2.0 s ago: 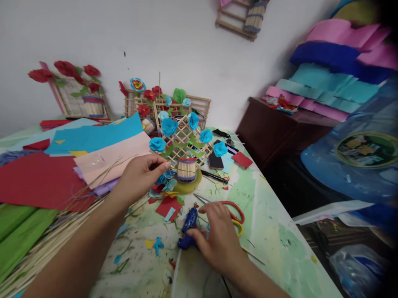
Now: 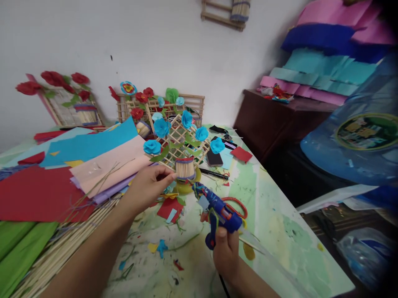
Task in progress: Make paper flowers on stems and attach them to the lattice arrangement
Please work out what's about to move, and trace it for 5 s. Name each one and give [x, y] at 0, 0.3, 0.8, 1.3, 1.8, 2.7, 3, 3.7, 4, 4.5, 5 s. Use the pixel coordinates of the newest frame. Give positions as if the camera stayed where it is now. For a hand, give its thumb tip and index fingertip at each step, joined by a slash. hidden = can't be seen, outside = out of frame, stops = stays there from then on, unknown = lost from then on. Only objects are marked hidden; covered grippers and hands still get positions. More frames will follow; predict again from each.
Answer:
blue hot glue gun: [218, 211] [218, 208] [220, 213] [219, 213] [216, 217] [205, 220] stops
left hand: [178, 175]/[173, 182] [177, 179]/[173, 186] [188, 184]/[186, 191] [187, 182]/[182, 189] [178, 175]/[175, 181] [182, 178]/[177, 184] [182, 178]/[177, 184] [181, 177]/[176, 184] stops
right hand: [220, 228]/[202, 222] [229, 204]/[206, 210] [220, 234]/[202, 219] [218, 233]/[205, 211] [215, 241]/[205, 218] [204, 246]/[201, 224] [203, 242]/[201, 222] [204, 241]/[201, 219] [205, 241]/[201, 221] [203, 237]/[200, 221] [205, 240]/[201, 222]

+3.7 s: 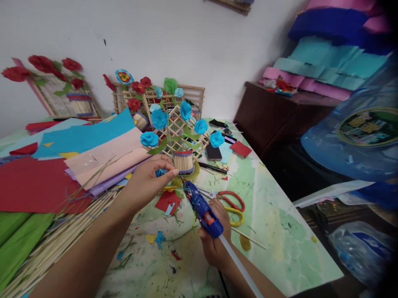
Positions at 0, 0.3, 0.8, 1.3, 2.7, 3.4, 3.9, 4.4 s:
blue hot glue gun: [203, 211] [203, 211] [203, 210] [203, 210] [218, 199] [222, 208] stops
short thin green stem: [180, 175] [180, 176] [180, 174] [179, 173] [169, 187] [159, 206] [163, 211] [162, 213]
left hand: [178, 170]/[174, 177] [178, 170]/[174, 176] [178, 170]/[173, 176] [176, 169]/[171, 175] [169, 184]/[163, 191] [152, 206]/[149, 213] [161, 211]/[157, 216] [160, 209]/[157, 215]
right hand: [201, 233]/[199, 212] [202, 233]/[198, 214] [200, 229]/[197, 214] [202, 233]/[199, 215] [209, 190]/[211, 184] [168, 206]/[169, 213] [169, 213]/[163, 211] [167, 214]/[167, 219]

